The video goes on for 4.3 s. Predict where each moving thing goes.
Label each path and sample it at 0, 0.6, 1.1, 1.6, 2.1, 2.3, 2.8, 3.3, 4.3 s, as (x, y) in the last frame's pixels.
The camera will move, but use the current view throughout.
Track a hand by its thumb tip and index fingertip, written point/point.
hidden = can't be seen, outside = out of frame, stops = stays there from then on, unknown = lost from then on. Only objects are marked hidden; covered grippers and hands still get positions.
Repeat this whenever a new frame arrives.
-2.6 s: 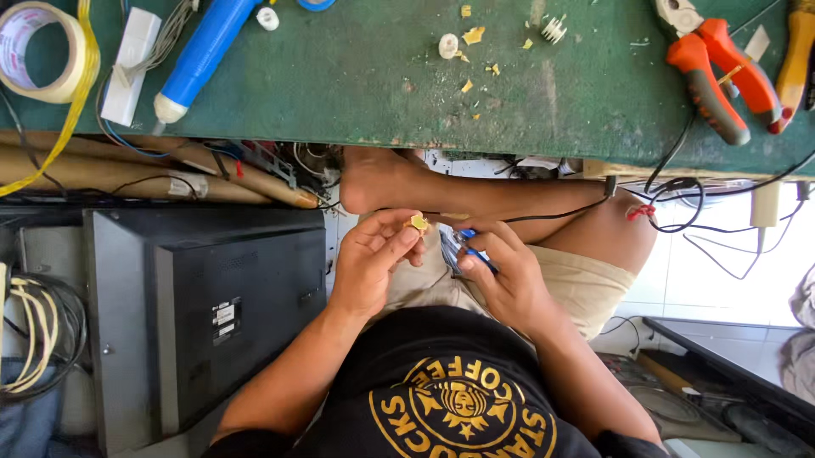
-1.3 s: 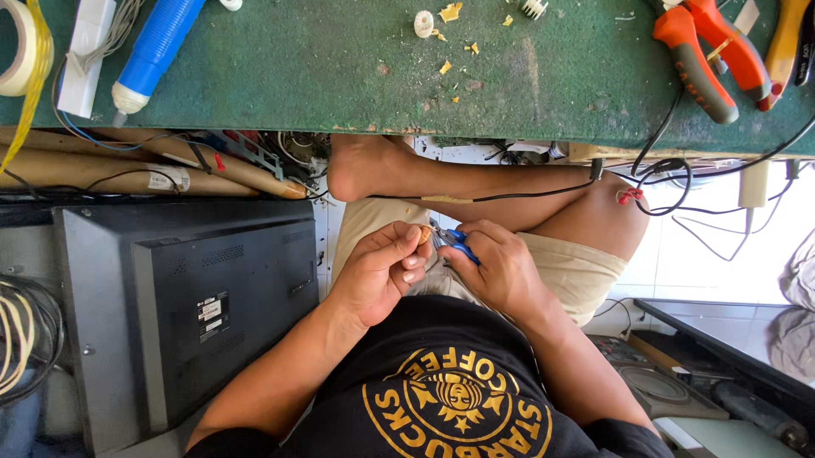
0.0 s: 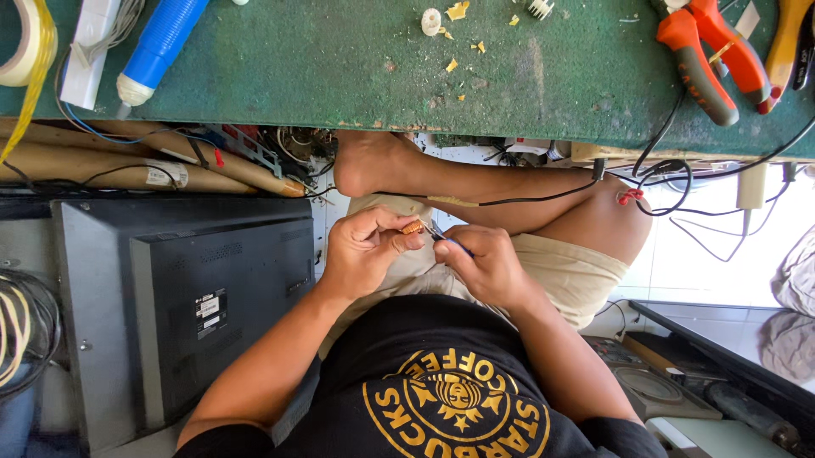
blue-handled flush cutters: (444, 239) (460, 206) (444, 223) (445, 224) (442, 222) (454, 231) (449, 232) (448, 236) (454, 231)
small copper coil with yellow plastic casing: (413, 228) (408, 218) (415, 211) (417, 212) (418, 219) (412, 209) (419, 217) stops
left hand: (423, 238)/(416, 221) (417, 227)/(414, 205) (419, 218)/(412, 202) (424, 222)/(415, 213) (418, 223)/(419, 213) (410, 217)/(410, 201) (415, 222)/(416, 207) (421, 230)/(415, 219) (429, 233)/(416, 210)
right hand: (436, 243)/(446, 266) (464, 211)/(452, 244) (431, 234)/(452, 235) (434, 233)/(455, 239) (445, 230)/(448, 264) (439, 241)/(459, 246) stops

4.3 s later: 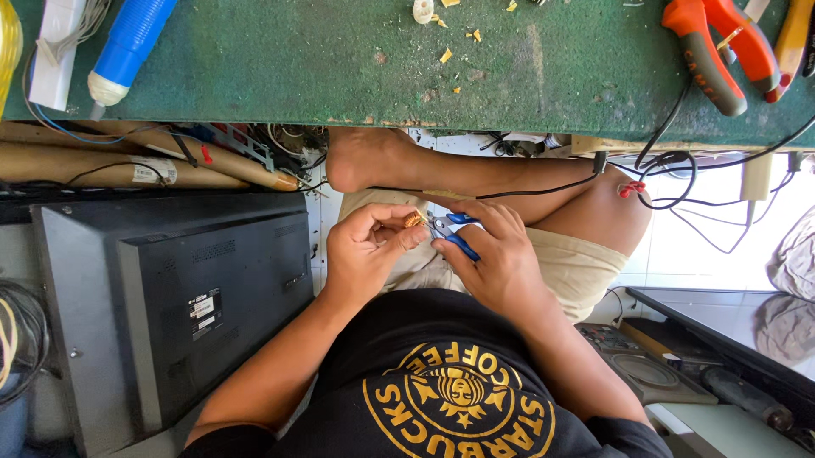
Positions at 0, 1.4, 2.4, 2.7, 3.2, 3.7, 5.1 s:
blue-handled flush cutters: (450, 230) outside outside outside outside outside (508, 6)
small copper coil with yellow plastic casing: (414, 220) outside outside outside outside outside outside
left hand: (424, 232)/(410, 208) outside (383, 2)/outside (375, 3)/outside outside outside (455, 12)/outside
right hand: (438, 240)/(458, 243) outside/(576, 4) outside outside outside/(605, 5) outside (483, 28)/(516, 22)

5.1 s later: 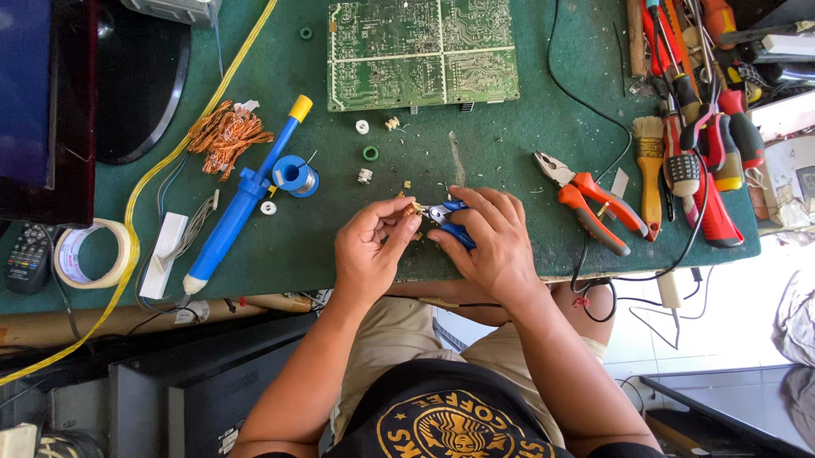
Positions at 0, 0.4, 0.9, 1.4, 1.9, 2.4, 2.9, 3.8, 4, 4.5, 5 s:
blue-handled flush cutters: (447, 218) (445, 227) (451, 231) (454, 269) (458, 237) (448, 239) (448, 235) (447, 243) (448, 243) (448, 241) (454, 244)
small copper coil with yellow plastic casing: (413, 210) (413, 217) (415, 225) (418, 237) (416, 227) (416, 228) (422, 231) (414, 227) stops
left hand: (416, 221)/(410, 200) (421, 225)/(411, 204) (420, 237)/(415, 215) (416, 249)/(415, 227) (411, 233)/(414, 213) (412, 233)/(409, 210) (418, 239)/(415, 223) (421, 239)/(413, 222) (420, 233)/(411, 218) (423, 236)/(414, 220) (419, 232)/(413, 213)
right hand: (433, 231)/(453, 225) (435, 235)/(438, 202) (440, 241)/(439, 218) (443, 250)/(442, 293) (442, 252)/(451, 205) (436, 247)/(434, 207) (440, 243)/(446, 268) (443, 253)/(434, 228) (438, 253)/(434, 225) (440, 249)/(436, 226) (441, 253)/(445, 209)

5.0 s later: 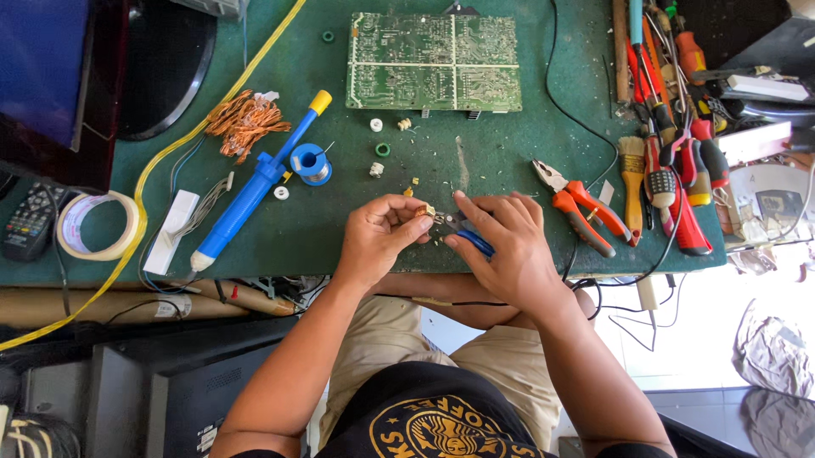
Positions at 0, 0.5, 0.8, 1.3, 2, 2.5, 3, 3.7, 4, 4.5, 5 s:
blue-handled flush cutters: (463, 232) (461, 233) (480, 221) (469, 244) (460, 239) (454, 233) (462, 230) (458, 234) (452, 235) (461, 231) (452, 233)
left hand: (428, 222)/(423, 205) (430, 225)/(424, 210) (437, 228)/(432, 209) (441, 225)/(430, 224) (433, 230)/(418, 203) (432, 225)/(423, 208) (425, 223)/(419, 205) (429, 227)/(416, 210) (427, 228)/(415, 213) (423, 221)/(413, 206) (427, 228)/(416, 212)
right hand: (450, 240)/(457, 199) (453, 238)/(454, 204) (464, 225)/(464, 200) (458, 248)/(465, 213) (452, 243)/(458, 210) (449, 240)/(448, 220) (452, 233)/(449, 221) (446, 237)/(455, 198) (450, 243)/(450, 214) (449, 235)/(454, 203) (447, 239)/(446, 208)

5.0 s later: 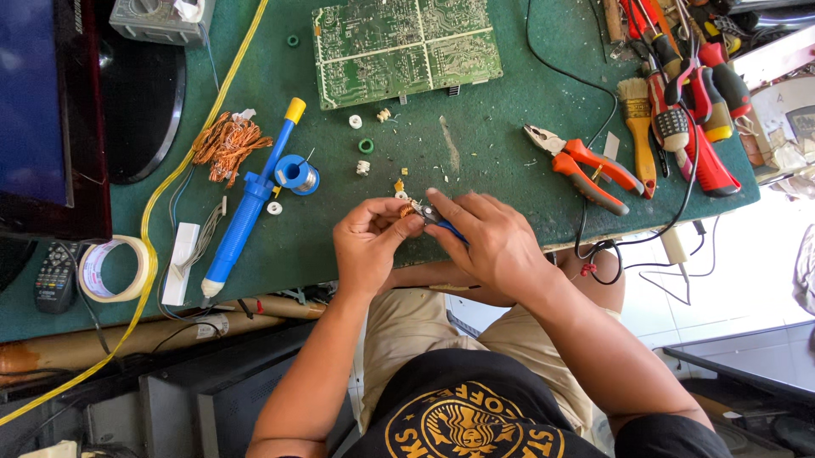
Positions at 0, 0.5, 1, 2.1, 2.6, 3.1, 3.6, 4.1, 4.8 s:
blue-handled flush cutters: (441, 221) (459, 222) (452, 221) (454, 226) (455, 224) (456, 228) (480, 212) (459, 213) (434, 219)
small copper coil with yellow plastic casing: (407, 210) (408, 209) (413, 205) (416, 211) (417, 212) (422, 219) (423, 218) (438, 224) (423, 216)
left hand: (418, 219)/(405, 204) (417, 218)/(404, 201) (413, 216)/(405, 192) (423, 225)/(407, 206) (423, 227)/(408, 210) (436, 230)/(421, 217) (425, 231)/(415, 209) (442, 239)/(434, 216) (425, 230)/(412, 222)
right hand: (437, 229)/(431, 197) (444, 231)/(441, 190) (440, 229)/(440, 190) (440, 234)/(441, 197) (444, 232)/(442, 202) (441, 232)/(438, 210) (453, 227)/(459, 196) (450, 231)/(448, 195) (445, 230)/(435, 195)

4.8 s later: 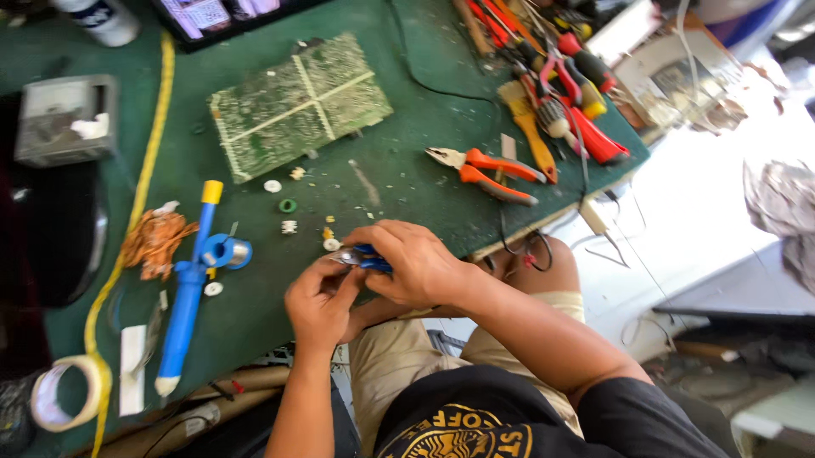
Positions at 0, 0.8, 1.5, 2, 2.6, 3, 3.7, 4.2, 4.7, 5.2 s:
blue-handled flush cutters: (365, 258) (390, 235) (360, 264) (396, 215) (416, 207) stops
small copper coil with yellow plastic casing: (350, 259) (335, 255) (326, 250) (320, 246) (264, 143) (283, 158) (277, 157) (276, 154) (283, 158) (281, 160)
left hand: (360, 271)/(346, 266) (336, 262)/(324, 243) (352, 267)/(339, 249) (311, 253)/(311, 232) (257, 147)/(255, 123) (278, 163)/(276, 144) (276, 168)/(272, 155) (283, 172)/(266, 146) (295, 170)/(275, 146) (289, 166)/(269, 145)
right hand: (370, 268)/(347, 240) (367, 247)/(360, 226) (350, 261)/(335, 250) (377, 224)/(376, 197) (273, 168)/(266, 136) (285, 169)/(280, 140) (277, 161)/(281, 148) (284, 154)/(282, 152) (293, 144)/(293, 151) (291, 151)/(292, 155)

